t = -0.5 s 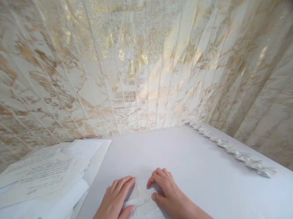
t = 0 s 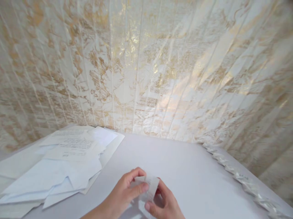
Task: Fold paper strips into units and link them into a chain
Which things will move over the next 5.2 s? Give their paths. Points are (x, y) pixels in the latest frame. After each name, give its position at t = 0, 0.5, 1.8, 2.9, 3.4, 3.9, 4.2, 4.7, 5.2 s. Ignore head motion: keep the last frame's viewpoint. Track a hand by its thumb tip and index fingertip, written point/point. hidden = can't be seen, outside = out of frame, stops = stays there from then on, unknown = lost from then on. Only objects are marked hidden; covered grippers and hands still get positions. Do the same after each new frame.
small folded printed paper: (147, 192) (142, 201) (143, 199) (147, 198) (143, 198) (143, 197) (143, 199) (143, 192) (143, 188)
left hand: (149, 186)/(145, 188) (128, 213)/(137, 204) (130, 201)/(131, 205) (135, 211)/(137, 207) (136, 205)/(140, 203) (135, 201)/(139, 206) (133, 202)/(139, 205) (137, 196)/(143, 187) (149, 191)/(147, 178)
right hand: (145, 202)/(148, 193) (154, 196)/(153, 207) (153, 198)/(156, 203) (168, 207)/(157, 200) (151, 206)/(142, 200) (149, 202)/(147, 206) (148, 203)/(146, 207) (148, 194)/(149, 204) (150, 194)/(139, 184)

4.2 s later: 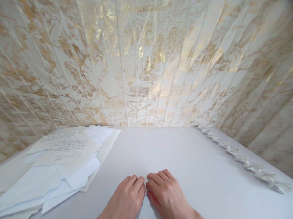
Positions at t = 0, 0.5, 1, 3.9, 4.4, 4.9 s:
small folded printed paper: (146, 185) (145, 180) (144, 176) (145, 179) (145, 173) (147, 170)
left hand: (136, 190)/(142, 191) (139, 184)/(144, 175) (150, 177)/(147, 166) unknown
right hand: (151, 188)/(149, 192) (150, 180)/(152, 188) (151, 179)/(139, 173) (144, 172)/(148, 178) (148, 167)/(151, 177) (152, 162)/(156, 173)

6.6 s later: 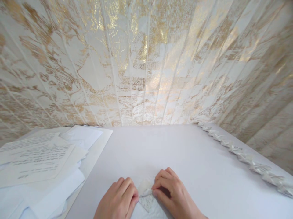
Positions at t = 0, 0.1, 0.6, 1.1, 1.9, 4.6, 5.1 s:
small folded printed paper: (146, 195) (146, 195) (145, 194) (145, 197) (147, 195) (151, 191) (152, 193)
right hand: (156, 190)/(155, 196) (156, 188)/(156, 194) (154, 182)/(154, 188) (150, 184)/(149, 189) (163, 196)/(156, 193) (159, 192)/(163, 195) (160, 191)/(155, 190)

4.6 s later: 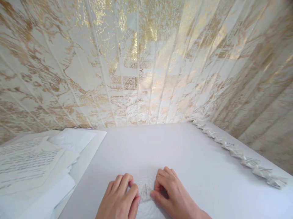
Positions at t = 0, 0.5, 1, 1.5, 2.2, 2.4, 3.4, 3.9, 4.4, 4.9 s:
small folded printed paper: (146, 192) (147, 194) (144, 195) (147, 194) (142, 183) (143, 190) (142, 195) (143, 197) (144, 193) (142, 197)
right hand: (154, 192)/(158, 195) (155, 191)/(149, 191) (156, 207)/(150, 204) (171, 198)/(164, 201) (149, 187)/(142, 186) (148, 188)/(140, 184) (146, 194)/(146, 201) (151, 199)/(147, 202) (152, 199)/(144, 201) (149, 189)/(150, 193)

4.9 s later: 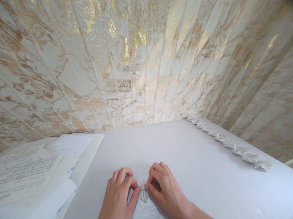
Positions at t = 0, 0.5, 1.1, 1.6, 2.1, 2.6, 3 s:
small folded printed paper: (143, 192) (143, 191) (144, 191) (145, 187) (143, 192) (142, 187) (142, 185)
left hand: (135, 186)/(135, 192) (132, 187)/(136, 190) (134, 191)/(146, 177) (136, 184)/(138, 189) (137, 201)/(136, 198) (135, 191)/(137, 196) (135, 188)/(136, 192)
right hand: (149, 184)/(150, 188) (153, 184)/(147, 183) (157, 185)/(146, 177) (152, 190)/(147, 191) (145, 200)/(142, 196) (147, 188)/(143, 192) (148, 184)/(150, 186)

